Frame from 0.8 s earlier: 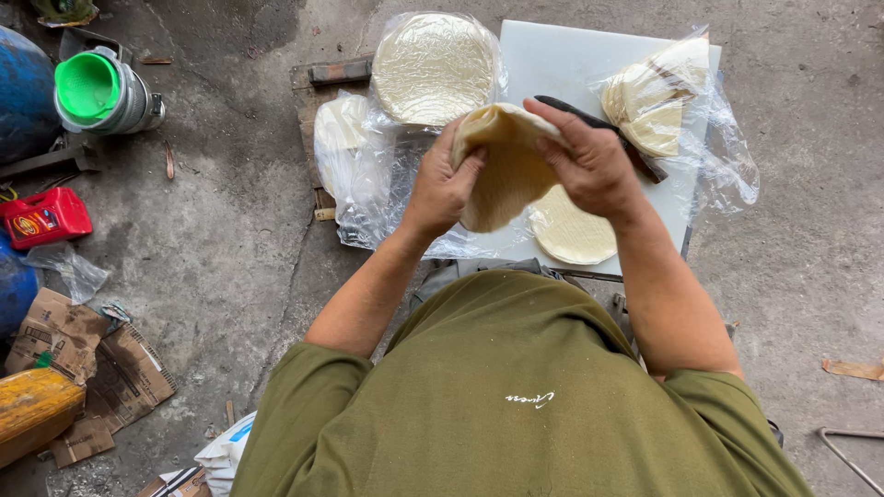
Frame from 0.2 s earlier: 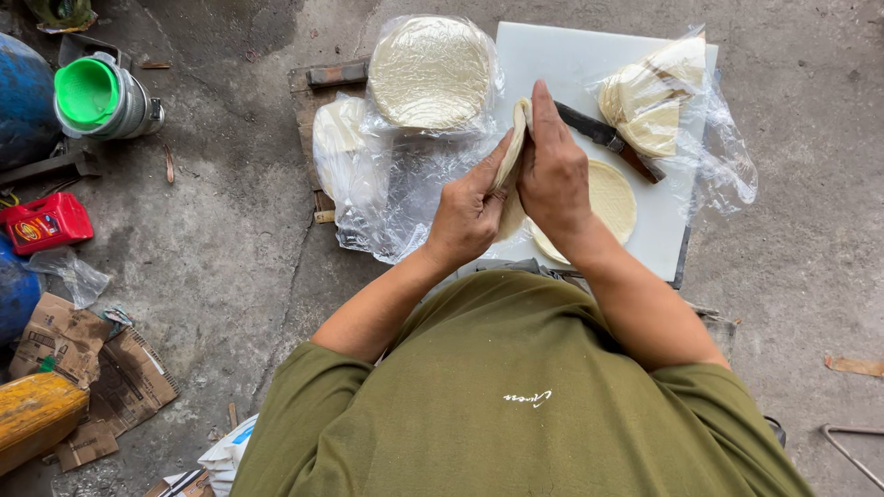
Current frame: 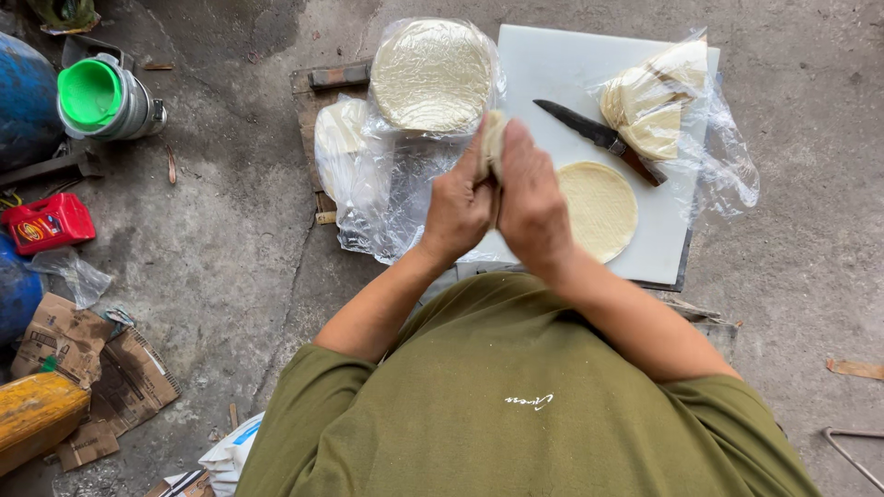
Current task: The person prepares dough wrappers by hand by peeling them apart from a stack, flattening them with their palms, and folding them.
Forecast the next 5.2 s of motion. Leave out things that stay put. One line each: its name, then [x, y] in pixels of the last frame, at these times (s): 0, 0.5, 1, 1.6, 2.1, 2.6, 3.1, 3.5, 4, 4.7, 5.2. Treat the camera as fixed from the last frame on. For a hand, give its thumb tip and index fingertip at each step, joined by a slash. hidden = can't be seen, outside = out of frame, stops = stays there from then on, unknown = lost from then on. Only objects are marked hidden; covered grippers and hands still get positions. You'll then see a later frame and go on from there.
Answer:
stack of round dough wrappers: [492, 155] [506, 169] [481, 173] [496, 175] [500, 164] [501, 172] [512, 174] [510, 178] [495, 172] [499, 198] [482, 193]
left hand: [489, 176]/[484, 118] [487, 158]/[491, 127] [483, 176]/[482, 128] [479, 161]/[475, 125] [491, 183]/[492, 124] [478, 173]/[478, 135] [498, 180]/[504, 121] [489, 189]/[498, 143] [495, 158]/[493, 117] [464, 182]/[479, 170] [446, 189]/[453, 191]
right hand: [510, 168]/[517, 120] [539, 148]/[531, 116] [498, 164]/[503, 113] [521, 157]/[513, 118] [511, 152]/[533, 99] [531, 147]/[528, 116] [513, 163]/[536, 115] [526, 144]/[527, 101] [521, 156]/[516, 115] [496, 154]/[492, 129] [469, 186]/[474, 188]

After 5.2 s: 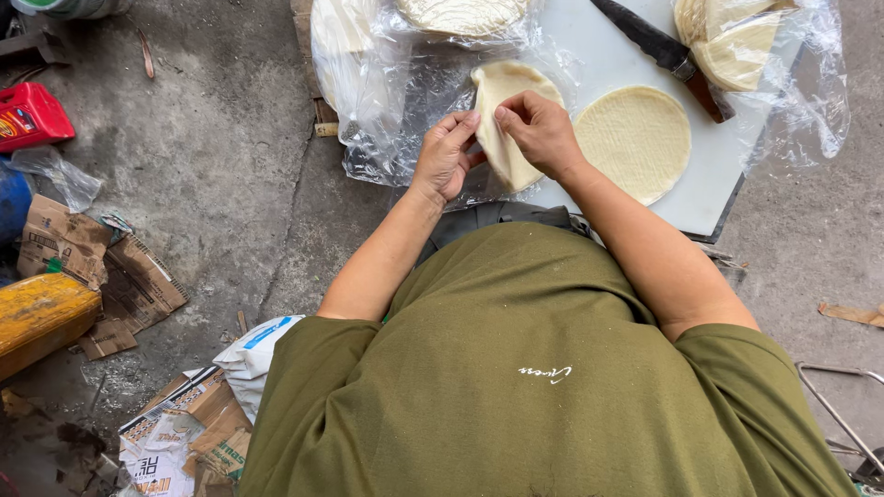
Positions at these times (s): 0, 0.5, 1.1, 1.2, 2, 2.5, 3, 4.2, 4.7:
stack of round dough wrappers: [514, 124] [516, 125] [514, 125] [512, 122] [503, 123] [496, 120] stops
single thin dough wrapper: hidden hidden [528, 120] [531, 117] [610, 141] [633, 152] [631, 153] [634, 155] [624, 151]
left hand: [472, 117]/[479, 119] [474, 115]/[479, 116] [484, 121]/[480, 124] [486, 121]/[482, 122] [460, 103]/[453, 100] [451, 97]/[442, 92] [453, 95]/[445, 92] [460, 103]/[451, 95] [459, 92]/[446, 83]
right hand: [499, 115]/[504, 117] [495, 125]/[498, 128] [493, 122]/[514, 111] [500, 114]/[514, 111] [643, 128]/[642, 148] [679, 144]/[679, 158] [658, 162]/[663, 164] [602, 130]/[616, 109] [655, 144]/[691, 124]

